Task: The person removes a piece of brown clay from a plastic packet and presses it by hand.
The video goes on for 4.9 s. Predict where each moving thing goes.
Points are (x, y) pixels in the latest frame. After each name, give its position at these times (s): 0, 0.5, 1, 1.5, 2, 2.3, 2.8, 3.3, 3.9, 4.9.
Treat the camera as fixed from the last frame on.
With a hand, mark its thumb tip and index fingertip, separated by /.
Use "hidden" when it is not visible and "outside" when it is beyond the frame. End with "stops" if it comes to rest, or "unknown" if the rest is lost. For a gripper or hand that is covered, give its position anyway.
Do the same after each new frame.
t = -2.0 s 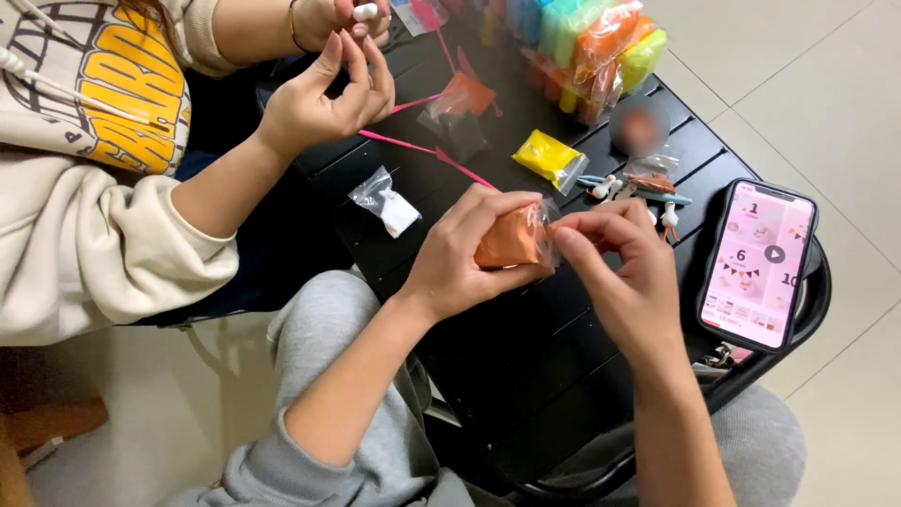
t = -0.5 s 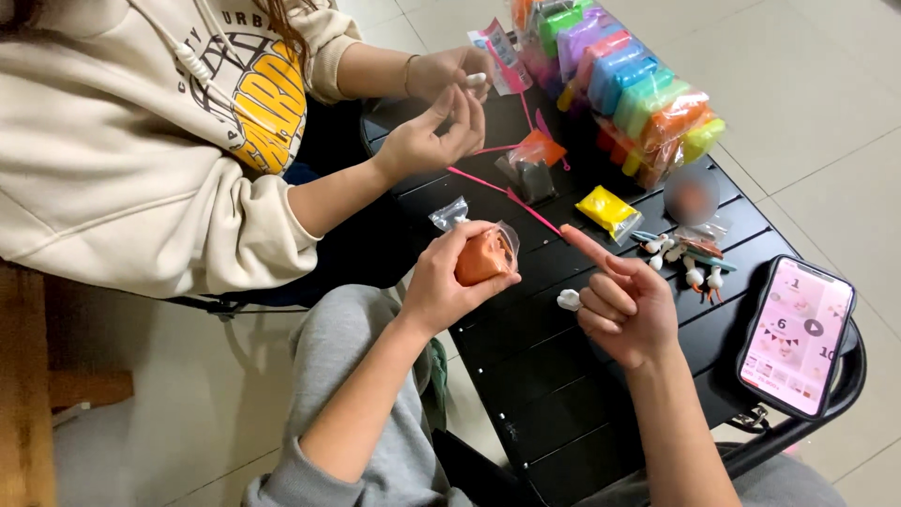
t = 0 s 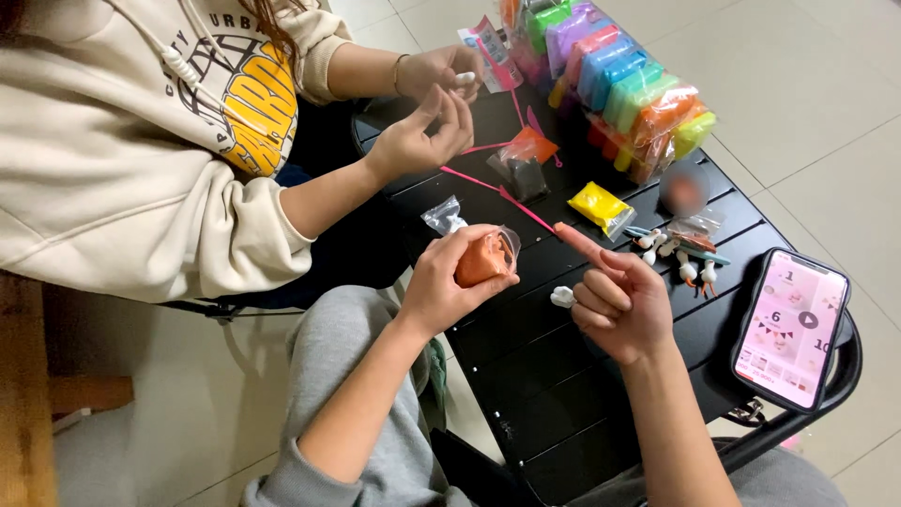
plastic packet of orange-brown clay: (486, 258) (487, 259) (486, 267) (521, 287) (539, 297) (543, 294) (565, 288) (595, 272) (604, 249) (604, 254)
small piece of orange-brown clay: (559, 227) (563, 229) (571, 249) (574, 243) (604, 243) (596, 243) hidden hidden (675, 191) (676, 206)
left hand: (515, 279)/(499, 227) (516, 280)/(502, 230) (512, 290)/(488, 248) (536, 289)/(538, 279) (541, 273)/(540, 274) (546, 265)/(546, 273) (565, 259)/(563, 268) (596, 241)/(593, 248) (613, 235)/(616, 221) (593, 226)/(596, 228)
right hand: (607, 252)/(564, 225) (605, 252)/(565, 225) (591, 259)/(566, 245) (539, 294)/(572, 237) (571, 275)/(605, 238) (570, 276)/(597, 239) (579, 275)/(614, 232) (619, 266)/(673, 214) (628, 244)/(673, 190) (631, 246)/(679, 203)

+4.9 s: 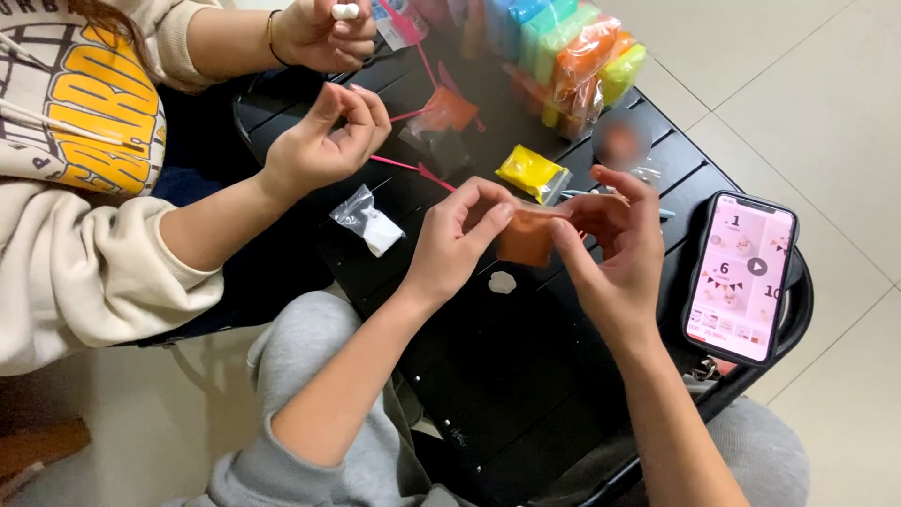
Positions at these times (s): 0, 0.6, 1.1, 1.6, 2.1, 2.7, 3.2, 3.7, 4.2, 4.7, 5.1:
plastic packet of orange-brown clay: (527, 235) (529, 253) (524, 260) (518, 254) (522, 252) (498, 216) (496, 203) stops
lump of white clay: (501, 283) (501, 283) (501, 283) (501, 283) (501, 283) (505, 277) (538, 252) (524, 236) (528, 234) (543, 247) (537, 248)
small piece of orange-brown clay: (597, 170) hidden hidden hidden hidden hidden hidden hidden (526, 237) stops
left hand: (510, 205)/(517, 204) (529, 228)/(525, 225) (528, 228)/(527, 228) (522, 226)/(522, 231) (521, 231)/(521, 225) (476, 194)/(470, 170) (531, 246)/(540, 229) (517, 226)/(522, 212) (518, 231)/(522, 209) (542, 263)/(541, 228) (531, 251)/(533, 222)
right hand: (553, 223)/(599, 167) (555, 228)/(590, 178) (539, 232)/(573, 194) (530, 239)/(563, 195) (541, 243)/(570, 204) (514, 281)/(520, 251) (558, 250)/(588, 204) (533, 268)/(539, 224) (542, 269)/(568, 216) (543, 253)/(550, 239) (549, 244)/(540, 243)

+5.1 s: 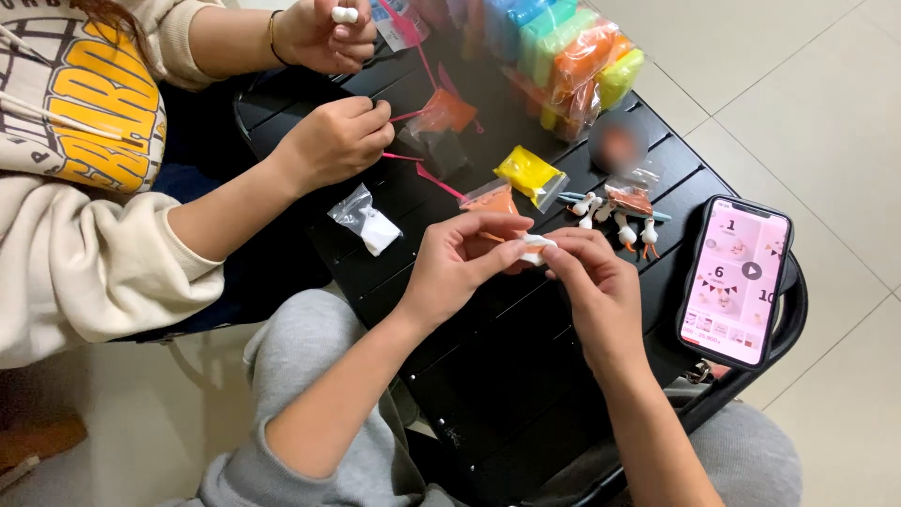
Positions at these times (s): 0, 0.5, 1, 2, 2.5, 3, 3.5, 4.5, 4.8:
lump of white clay: (535, 248) (534, 236) (533, 238) (527, 241) (514, 230) (528, 236) (528, 239) (541, 242) (545, 241)
small piece of orange-brown clay: (531, 235) (535, 235) (534, 237) (531, 242) (519, 232) (527, 239) (531, 242) (539, 246) (551, 244)
left hand: (530, 250)/(532, 221) (521, 233)/(523, 209) (542, 259)/(530, 210) (521, 234)/(522, 196) (522, 233)/(508, 193) (519, 233)/(522, 190) (525, 248)/(529, 197) (526, 266)/(529, 204) (536, 260)/(542, 222)
right hand: (547, 244)/(539, 242) (556, 241)/(544, 227) (549, 236)/(545, 239) (557, 221)/(530, 235) (537, 241)/(531, 225) (535, 242)/(533, 247) (531, 249)/(534, 253) (566, 239)/(537, 251) (558, 244)/(543, 253)

